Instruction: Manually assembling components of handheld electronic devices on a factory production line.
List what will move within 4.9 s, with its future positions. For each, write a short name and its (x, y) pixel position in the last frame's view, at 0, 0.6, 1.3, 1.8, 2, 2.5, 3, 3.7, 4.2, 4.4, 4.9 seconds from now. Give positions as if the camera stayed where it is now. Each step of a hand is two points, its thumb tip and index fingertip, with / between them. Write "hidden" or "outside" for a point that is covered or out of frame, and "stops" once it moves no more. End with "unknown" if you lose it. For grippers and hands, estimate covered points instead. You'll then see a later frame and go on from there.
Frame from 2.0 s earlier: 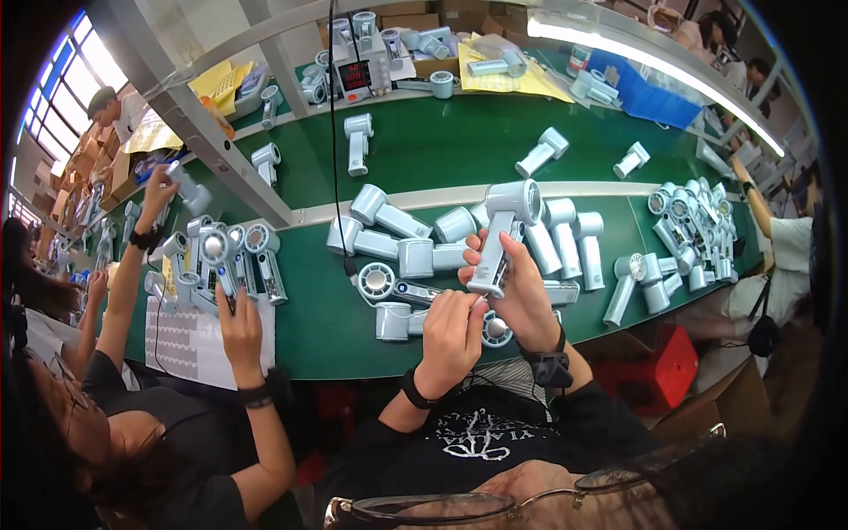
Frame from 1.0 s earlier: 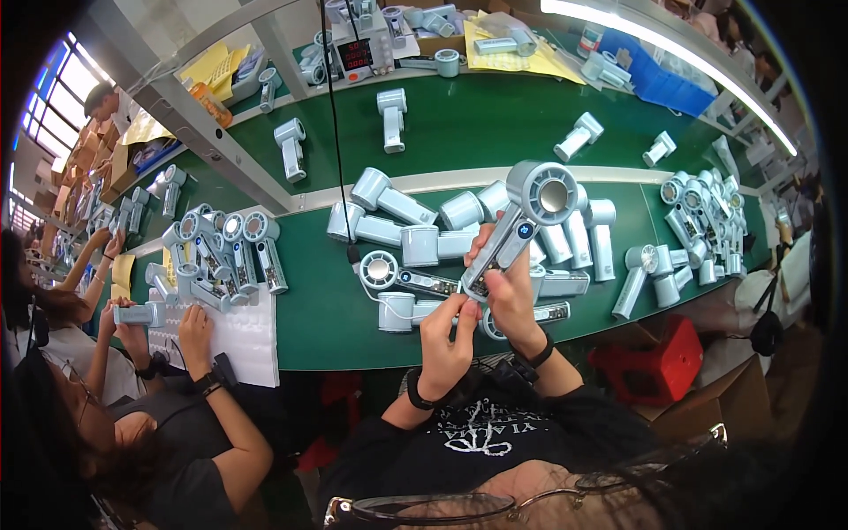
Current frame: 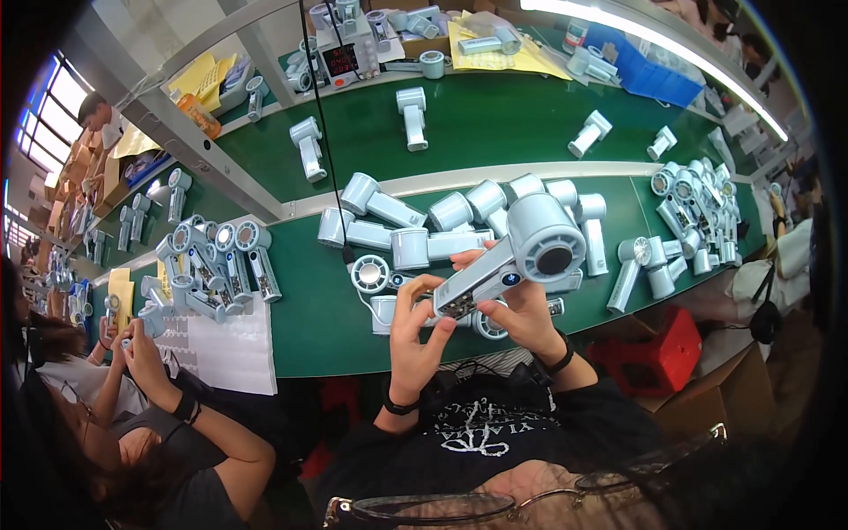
light blue handheld fan: (510, 258) (425, 246) (412, 253) (476, 268) (487, 266) (685, 247) (541, 107) (560, 120) stops
light blue handheld fan: (413, 117) (413, 117) (506, 201) stops
light blue handheld fan: (309, 147) (309, 147) (309, 147) (309, 147) (309, 147) (309, 147) (309, 147) (309, 147) (445, 53) (451, 58) (511, 229)
white charging cable with black lead: (360, 294) (355, 283) (352, 280) (358, 287) (361, 292) (351, 275) (335, 307) (335, 298) (339, 298) (351, 288) (365, 314)
left hand: (453, 310)/(449, 309) (382, 307)/(398, 311) (366, 315)/(382, 313) (416, 311)/(418, 326) (410, 298)/(422, 309) (375, 309)/(376, 318) (288, 341)/(307, 345) (290, 331)/(310, 338) (295, 332)/(314, 338) (351, 328)/(372, 330) (486, 320)/(488, 318)
right hand: (478, 306)/(487, 235) (457, 145)/(447, 129) (542, 262)/(526, 237) (499, 279)/(507, 210) (507, 283)/(515, 220) (712, 299)/(769, 242) (560, 92)/(544, 96) (468, 118)/(494, 107) (485, 114)/(494, 84) (509, 139)/(513, 112) (486, 272)/(478, 229)

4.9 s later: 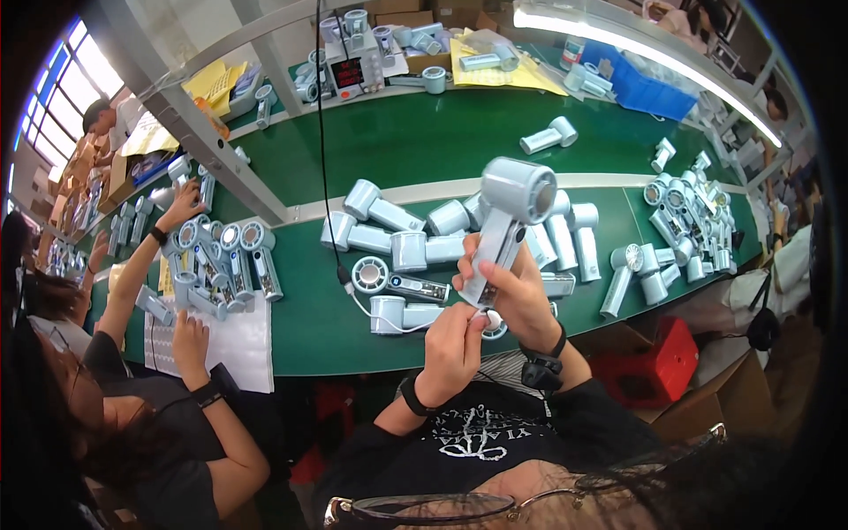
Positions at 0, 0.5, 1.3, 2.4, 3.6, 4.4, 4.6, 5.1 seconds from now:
light blue handheld fan: (504, 225) (494, 236) (503, 232) (499, 289) (660, 294) (530, 123) (515, 139) (528, 133)
white charging cable with black lead: (364, 310) (365, 311) (365, 305) (361, 294) (358, 292) (353, 282) (356, 289) (350, 295)
left hand: (481, 319)/(483, 316) (472, 310)/(470, 312) (461, 310)/(462, 317) (434, 326)/(430, 331) (356, 311)/(364, 315) (377, 303)/(375, 299) (376, 308)/(373, 303) (376, 314)/(373, 309)
right hand: (481, 267)/(474, 229) (484, 254)/(472, 241) (463, 271)/(481, 244) (504, 317)/(534, 252) (711, 329)/(693, 228) (547, 116)/(564, 102) (527, 125)/(547, 109) (399, 141)/(422, 135)

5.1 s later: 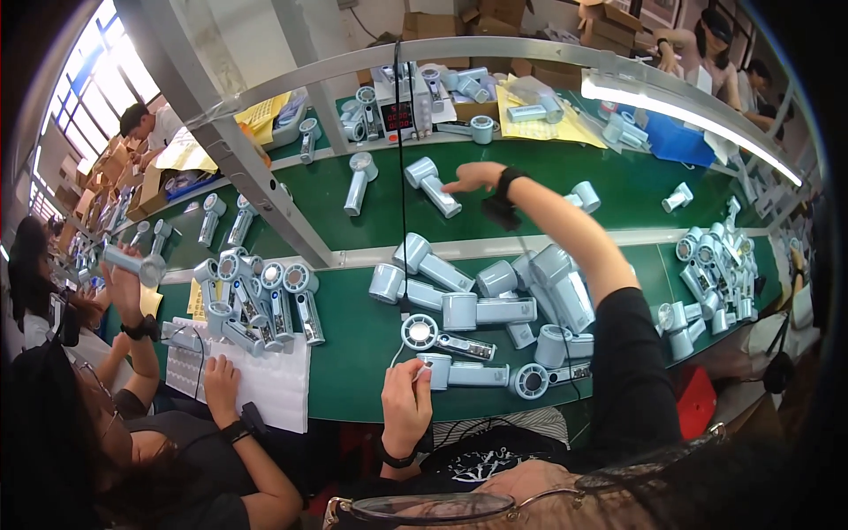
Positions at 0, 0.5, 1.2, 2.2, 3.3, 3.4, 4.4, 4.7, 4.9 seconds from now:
light blue handheld fan: (432, 185) (429, 193) (543, 325) (501, 307) (437, 294) (442, 294) (483, 307) (493, 312) (514, 332)
light blue handheld fan: (359, 182) (359, 182) (359, 182) (359, 182) (462, 192) (474, 215) (648, 305) (650, 312) (648, 313)
white charging cable with black lead: (399, 350) (401, 355) (417, 359) (412, 345) (399, 335) (404, 334) (411, 345) (416, 352) (414, 354)
left hand: (424, 370)/(421, 365) (438, 378)/(433, 372) (503, 364)/(496, 363) (464, 367)/(458, 365) (423, 363)/(426, 366) (424, 365)/(427, 368) (449, 372)/(450, 376) (454, 376)/(454, 378) (458, 385)/(456, 386)
right hand: (447, 191)/(468, 185) (462, 197)/(457, 170) (517, 308)/(504, 311) (476, 352)/(472, 317) (471, 185)/(456, 187) (483, 201)/(469, 205) (626, 340)/(632, 313) (636, 327)/(656, 298) (565, 337)/(592, 270)

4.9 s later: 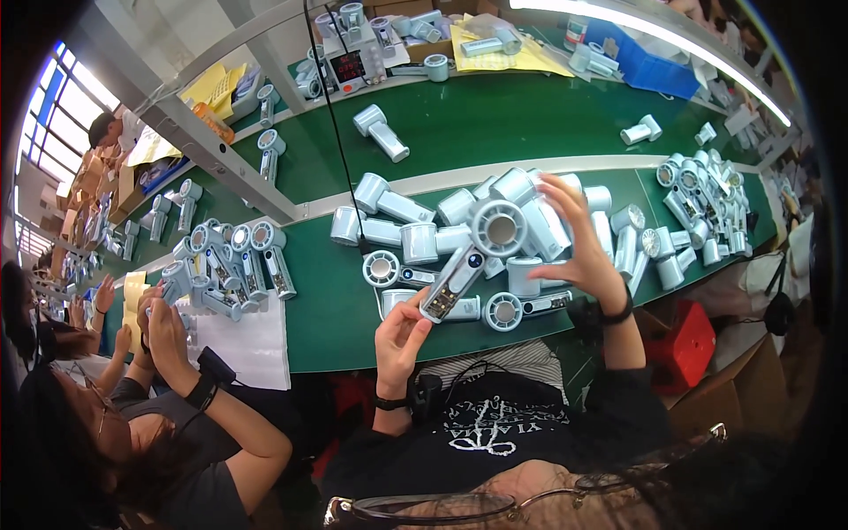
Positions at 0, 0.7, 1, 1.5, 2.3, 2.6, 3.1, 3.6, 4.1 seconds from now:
light blue handheld fan: (474, 258) (656, 253) (685, 251) (514, 104) stops
light blue handheld fan: (380, 132) (380, 132) (380, 132) (380, 132) (449, 87) (481, 175) (487, 210) (497, 215) (510, 235)
white charging cable with black lead: (375, 291) (365, 289) (349, 291) (352, 287) (364, 287) (370, 292) (376, 304) stops
left hand: (423, 319)/(422, 321) (364, 296)/(361, 297) (303, 315)/(299, 310) (320, 316)/(316, 311) (376, 310)/(374, 308) (454, 309)/(451, 305) (479, 304)/(473, 301) (475, 297)/(471, 299) (468, 316)/(464, 315)
right hand: (528, 259)/(547, 184) (671, 322)/(731, 243) (695, 260)/(707, 175) (518, 112)/(536, 95) (488, 118)/(478, 86) (484, 231)/(474, 205) (498, 241)/(466, 216) (472, 265)/(474, 227) (530, 260)/(507, 212)

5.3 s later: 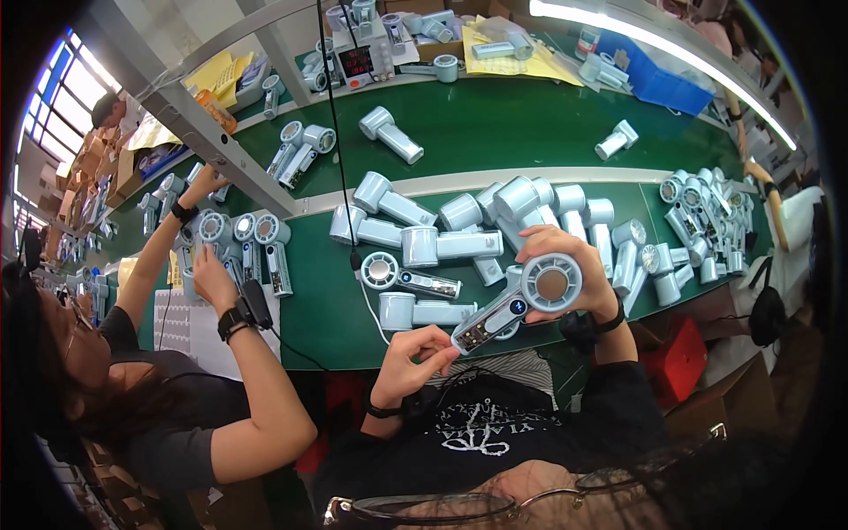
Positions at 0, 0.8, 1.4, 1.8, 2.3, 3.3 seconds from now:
light blue handheld fan: (519, 302) (669, 293) (606, 116) (507, 105) (507, 105) hidden
light blue handheld fan: (391, 134) (391, 134) (391, 134) (391, 134) (394, 91) (24, 251)
white charging cable with black lead: (370, 306) (369, 300) (368, 285) (363, 293) (364, 296) (302, 309)
left hand: (454, 352)/(454, 350) (418, 318)/(416, 320) (412, 308)/(408, 311) (404, 313)/(401, 312) (403, 317)/(400, 312) (264, 363)/(267, 354)
right hand: (527, 322)/(535, 252) (695, 304)/(689, 213) (609, 112)/(579, 114) (510, 112)/(527, 97) (467, 136)/(465, 108) (453, 147)/(422, 105)

